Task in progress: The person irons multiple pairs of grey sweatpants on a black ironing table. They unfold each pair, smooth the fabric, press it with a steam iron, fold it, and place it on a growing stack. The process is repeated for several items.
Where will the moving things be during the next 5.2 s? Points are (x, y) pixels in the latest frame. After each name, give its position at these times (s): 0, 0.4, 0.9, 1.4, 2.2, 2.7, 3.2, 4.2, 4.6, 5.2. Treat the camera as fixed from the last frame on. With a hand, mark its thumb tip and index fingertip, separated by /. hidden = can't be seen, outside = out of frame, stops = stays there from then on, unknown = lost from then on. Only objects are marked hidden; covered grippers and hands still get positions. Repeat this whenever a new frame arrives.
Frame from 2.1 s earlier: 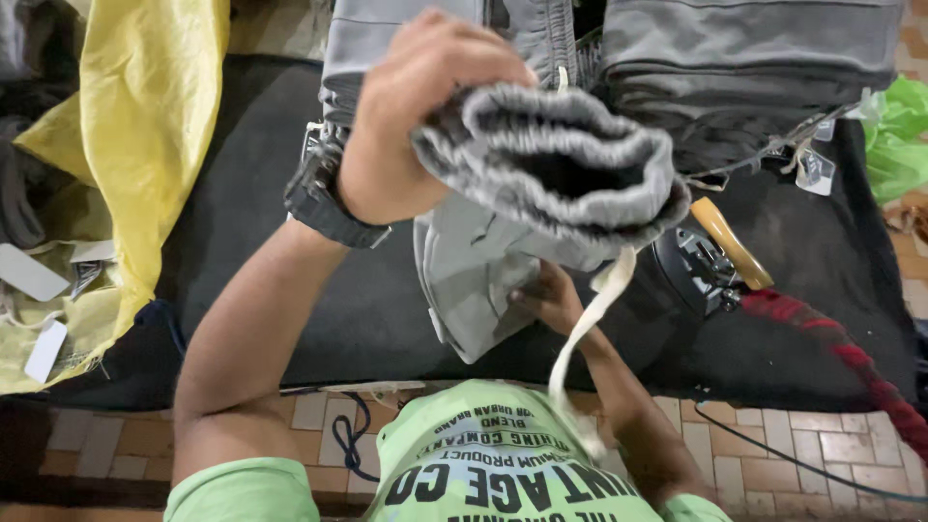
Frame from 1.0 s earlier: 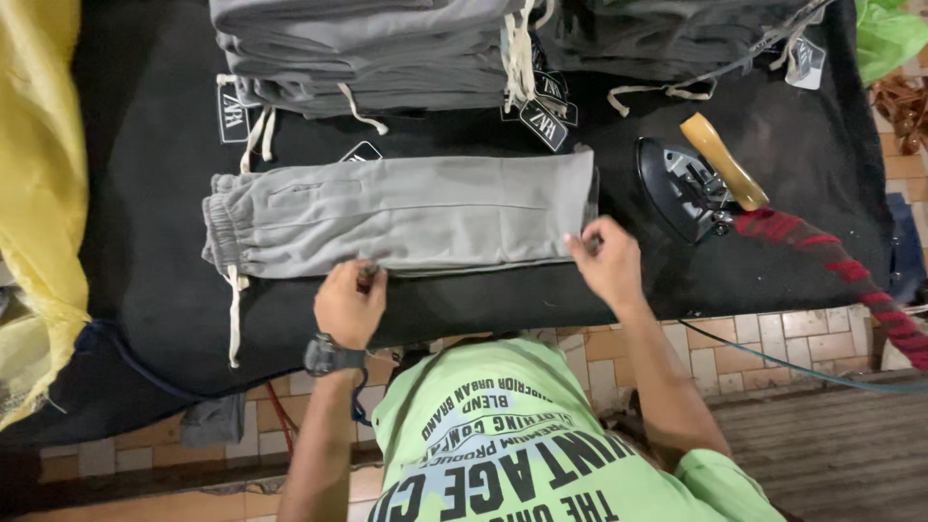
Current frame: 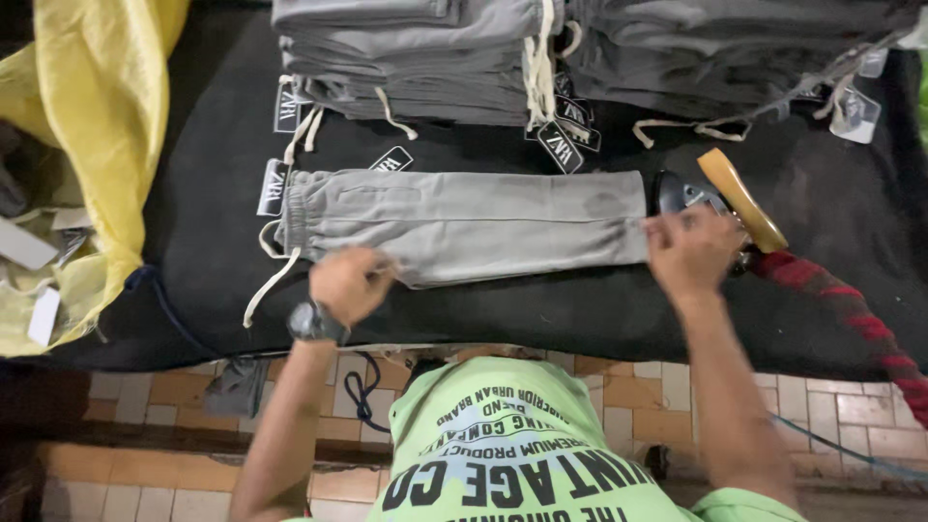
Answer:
grey sweatpants: (457, 225) (468, 226) (461, 229) (454, 246) (449, 216) (468, 202) (480, 218) (478, 223) (450, 223) (463, 223)
steam iron with wooden handle: (710, 210) (719, 242) (574, 205) (450, 187) (568, 224) (411, 219) (349, 201) (752, 198) stops
left hand: (389, 264)/(382, 258) (330, 194)/(309, 192) (336, 192)/(310, 188) (324, 188)/(304, 193) (421, 272)/(414, 257) (310, 245)/(281, 236) (310, 239)/(288, 232) (363, 195)/(360, 170) (263, 230)/(269, 199) (321, 277)/(306, 254)
right hand: (656, 225)/(672, 220) (728, 227)/(750, 227) (592, 202)/(605, 190) (480, 198)/(478, 179) (597, 229)/(594, 212) (463, 221)/(447, 196) (382, 210)/(367, 181) (629, 204)/(634, 183) (639, 190)/(629, 179) (728, 241)/(720, 226)

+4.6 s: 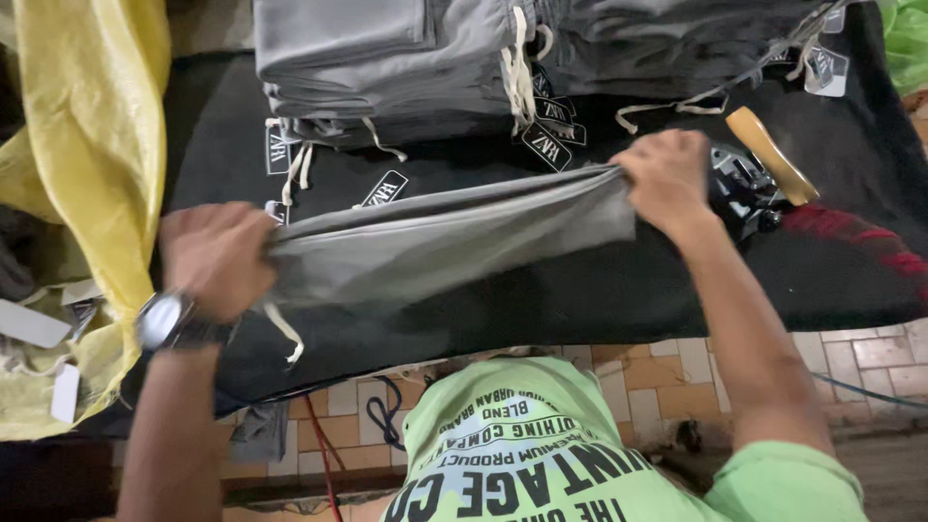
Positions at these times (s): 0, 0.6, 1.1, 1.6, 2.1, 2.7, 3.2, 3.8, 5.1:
grey sweatpants: (450, 239) (463, 235) (458, 229) (435, 243) (435, 251) (441, 241) (433, 241) (423, 232) (429, 223)
steam iron with wooden handle: (751, 181) (751, 181) (684, 163) (415, 205) (422, 213) (574, 222) (570, 213) (428, 208) (740, 165)
left hand: (268, 271)/(270, 240) (330, 308)/(313, 287) (303, 234)/(282, 245) (296, 231)/(275, 230) (269, 249)/(247, 254) (382, 274)/(374, 278) (399, 275)/(357, 265) (320, 279)/(298, 276) (484, 276)/(471, 251)
right hand: (632, 181)/(622, 171) (729, 220)/(719, 205) (713, 162)/(734, 164) (457, 193)/(454, 174) (466, 204)/(448, 178) (594, 209)/(593, 183) (591, 197)/(592, 173) (446, 203)/(439, 179) (640, 216)/(672, 209)

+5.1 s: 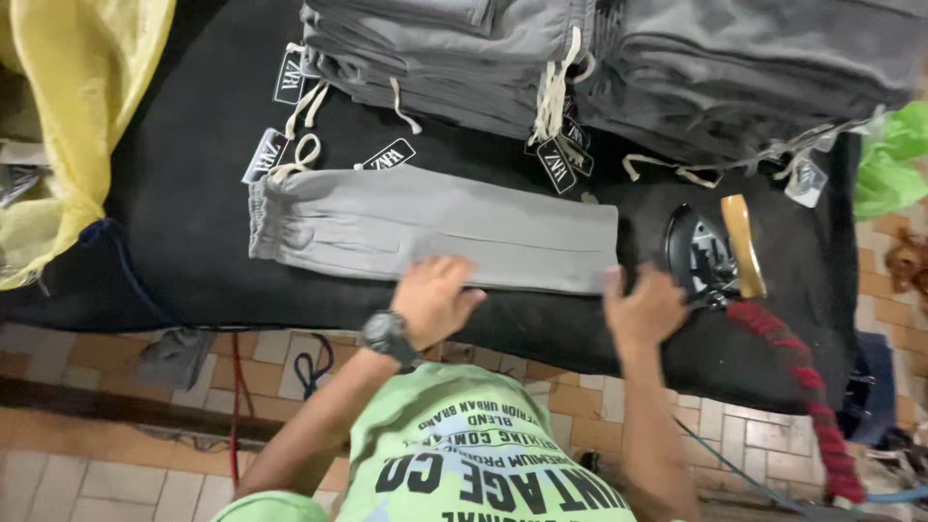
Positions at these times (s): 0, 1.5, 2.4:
grey sweatpants: (435, 229) (395, 254) (462, 253)
left hand: (475, 295)/(469, 268) (444, 310)/(437, 277) (384, 279)/(373, 264)
right hand: (622, 275)/(651, 276) (471, 287)/(469, 268) (556, 264)/(572, 238)

